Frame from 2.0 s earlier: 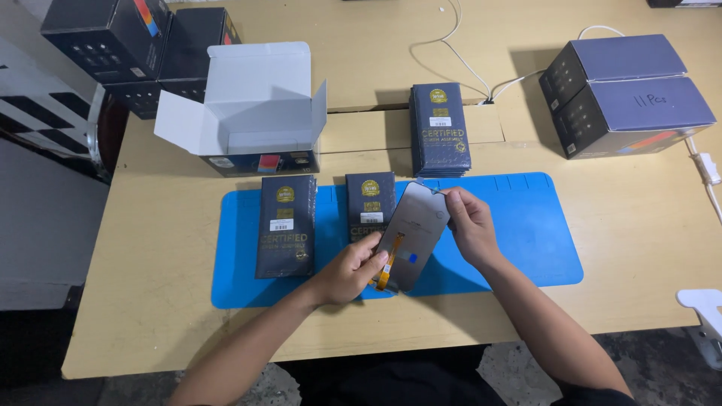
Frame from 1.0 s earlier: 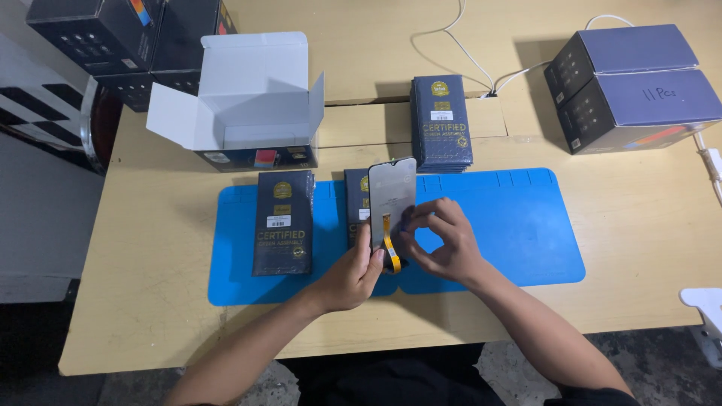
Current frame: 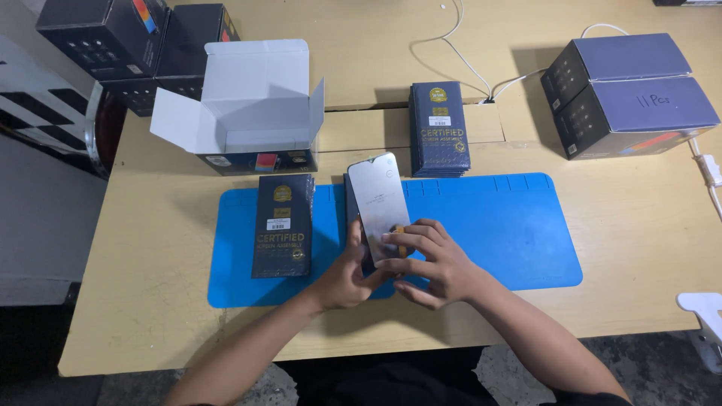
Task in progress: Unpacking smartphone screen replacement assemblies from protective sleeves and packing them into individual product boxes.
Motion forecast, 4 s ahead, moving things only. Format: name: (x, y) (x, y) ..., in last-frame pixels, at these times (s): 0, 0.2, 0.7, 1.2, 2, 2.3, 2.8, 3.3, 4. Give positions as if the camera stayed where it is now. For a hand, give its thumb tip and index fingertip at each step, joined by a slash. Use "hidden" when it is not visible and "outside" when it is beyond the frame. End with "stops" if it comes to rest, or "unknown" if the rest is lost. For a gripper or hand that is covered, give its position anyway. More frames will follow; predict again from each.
smartphone screen assembly with orange flex cable: (380, 208) (368, 199) (371, 207) (391, 185) (382, 191) (380, 191) (383, 183) (439, 146) (391, 173)
left hand: (395, 264)/(380, 207) (378, 254)/(364, 202) (372, 252)/(367, 209) (392, 248)/(392, 259) (383, 246)/(392, 265) (392, 250)/(387, 252) (390, 243)/(390, 255) (399, 268)/(400, 235) (379, 255)/(386, 248)
right hand: (394, 282)/(378, 266) (412, 262)/(407, 231) (396, 250)/(393, 249) (409, 237)/(400, 235) (403, 234)/(393, 225) (394, 241)/(385, 227) (398, 229)/(389, 220) (446, 192)/(438, 182) (410, 217)/(403, 207)

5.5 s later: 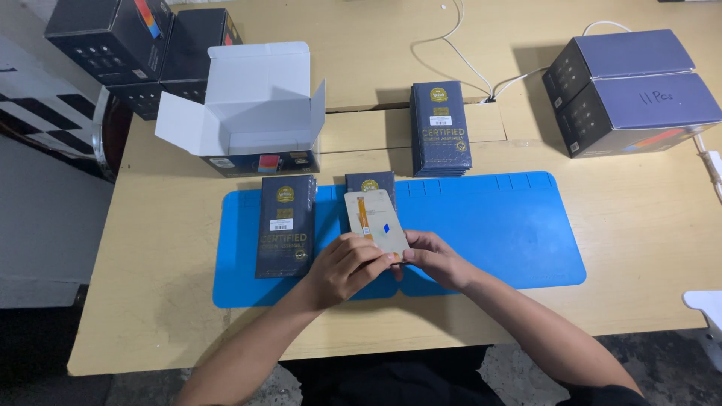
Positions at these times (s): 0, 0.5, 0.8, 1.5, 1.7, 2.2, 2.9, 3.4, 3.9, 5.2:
smartphone screen assembly with orange flex cable: (377, 226) (397, 209) (395, 212) (374, 221) (368, 249) (360, 255) (386, 223) (381, 203) (389, 228) (405, 248)
left hand: (390, 263)/(392, 257) (398, 266)/(402, 263) (401, 283)/(397, 266) (387, 256)/(374, 251) (369, 243)/(360, 243) (331, 232)/(340, 242) (396, 267)/(378, 246) (370, 242)/(367, 218) (395, 261)/(388, 222) (408, 283)/(405, 241)
right hand: (402, 254)/(389, 261) (404, 263)/(390, 249) (397, 272)/(398, 235) (379, 295)/(377, 212) (381, 310)/(369, 227) (379, 318)/(356, 242) (386, 287)/(386, 207) (409, 237)/(408, 201) (393, 274)/(398, 221) (408, 245)/(419, 184)

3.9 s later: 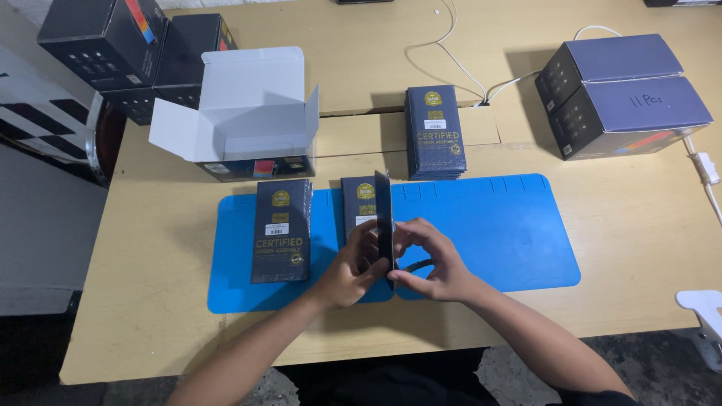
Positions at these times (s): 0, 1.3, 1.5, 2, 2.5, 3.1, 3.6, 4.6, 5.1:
smartphone screen assembly with orange flex cable: (385, 229) (401, 249) (392, 239) (373, 234) (354, 219) (366, 204) (382, 188) (373, 198) (380, 191)
left hand: (392, 261)/(384, 223) (405, 283)/(401, 241) (396, 269)/(393, 229) (370, 256)/(373, 213) (351, 232)/(370, 205) (385, 260)/(376, 220) (383, 248)/(387, 267) (394, 257)/(389, 270) (391, 256)/(398, 266)
right hand: (390, 274)/(394, 222) (404, 246)/(414, 184) (394, 267)/(407, 193) (378, 286)/(369, 224) (397, 246)/(388, 209) (395, 249)/(385, 221) (407, 233)/(400, 206) (400, 241)/(394, 213) (407, 234)/(400, 206)

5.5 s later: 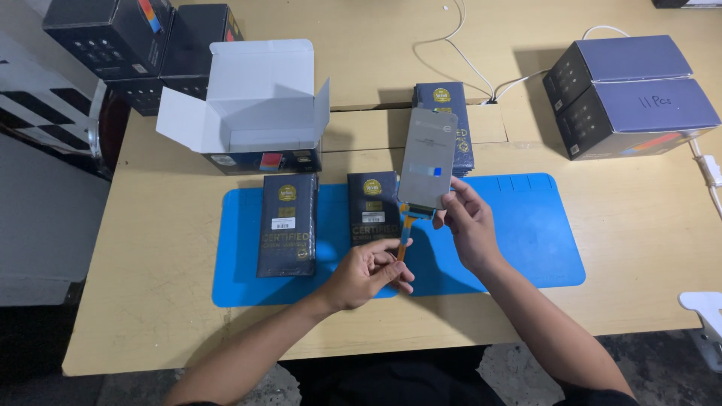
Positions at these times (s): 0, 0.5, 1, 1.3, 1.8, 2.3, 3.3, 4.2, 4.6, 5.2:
smartphone screen assembly with orange flex cable: (428, 159) (436, 153) (378, 194) (371, 203) (391, 214) (388, 221) (377, 206) (384, 212) (381, 216) (377, 225)
left hand: (406, 264)/(413, 246) (399, 265)/(400, 240) (372, 226)/(362, 196) (380, 232)/(377, 209) (399, 249)/(393, 218) (389, 249)/(384, 217) (376, 229)/(370, 196) (376, 239)/(373, 210) (383, 240)/(380, 235) (402, 246)/(385, 215)
right hand: (447, 200)/(443, 179) (454, 191)/(449, 172) (408, 234)/(400, 208) (399, 236)/(394, 203) (398, 235)/(405, 233) (389, 265)/(391, 263) (386, 260)/(392, 222) (386, 262)/(382, 218) (383, 267)/(379, 222) (384, 293)/(380, 236)

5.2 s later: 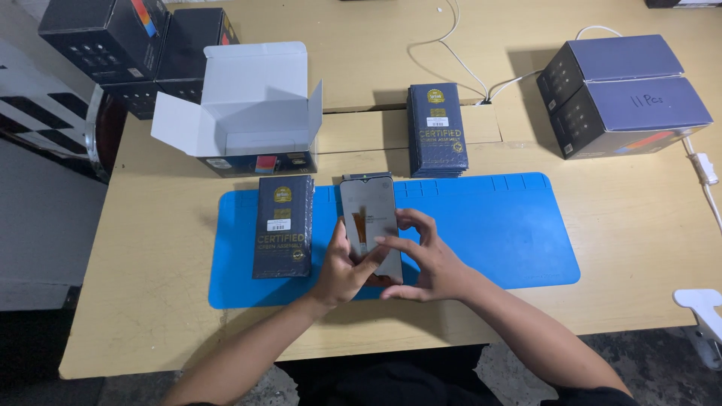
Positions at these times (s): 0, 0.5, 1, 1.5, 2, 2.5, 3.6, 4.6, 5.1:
smartphone screen assembly with orange flex cable: (371, 228) (391, 261) (388, 260) (379, 210) (378, 200) (384, 205) (367, 187) (371, 199) (367, 199)
left hand: (395, 249)/(379, 218) (398, 276)/(404, 271) (373, 260)/(415, 267) (345, 211)/(355, 203) (351, 218)/(357, 208) (368, 233)/(373, 208) (352, 219)/(352, 200) (369, 244)/(371, 217) (335, 223)/(330, 184)
right hand: (379, 296)/(374, 240) (401, 301)/(405, 211) (407, 237)/(405, 222) (420, 212)/(417, 206) (427, 200)/(425, 192) (433, 192)/(438, 194) (438, 204)/(435, 208) (446, 194)/(441, 197) (436, 232)/(436, 231)

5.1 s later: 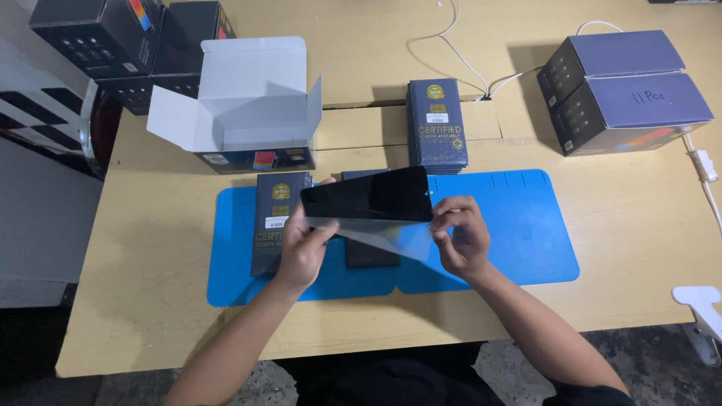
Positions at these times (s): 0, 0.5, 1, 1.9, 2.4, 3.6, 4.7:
smartphone screen assembly with orange flex cable: (367, 196) (362, 200) (362, 200) (389, 235) (397, 228) (384, 207) (390, 208)
left hand: (334, 220)/(330, 181) (325, 222)/(320, 188) (349, 214)/(360, 197) (351, 218)/(372, 217) (364, 224)/(380, 220) (345, 210)/(376, 227) (348, 211)/(375, 225)
right hand: (436, 229)/(436, 228) (433, 217)/(429, 222) (437, 202)/(434, 208) (447, 185)/(435, 193) (454, 183)/(443, 191) (451, 186)/(448, 190) (444, 186)/(426, 173)

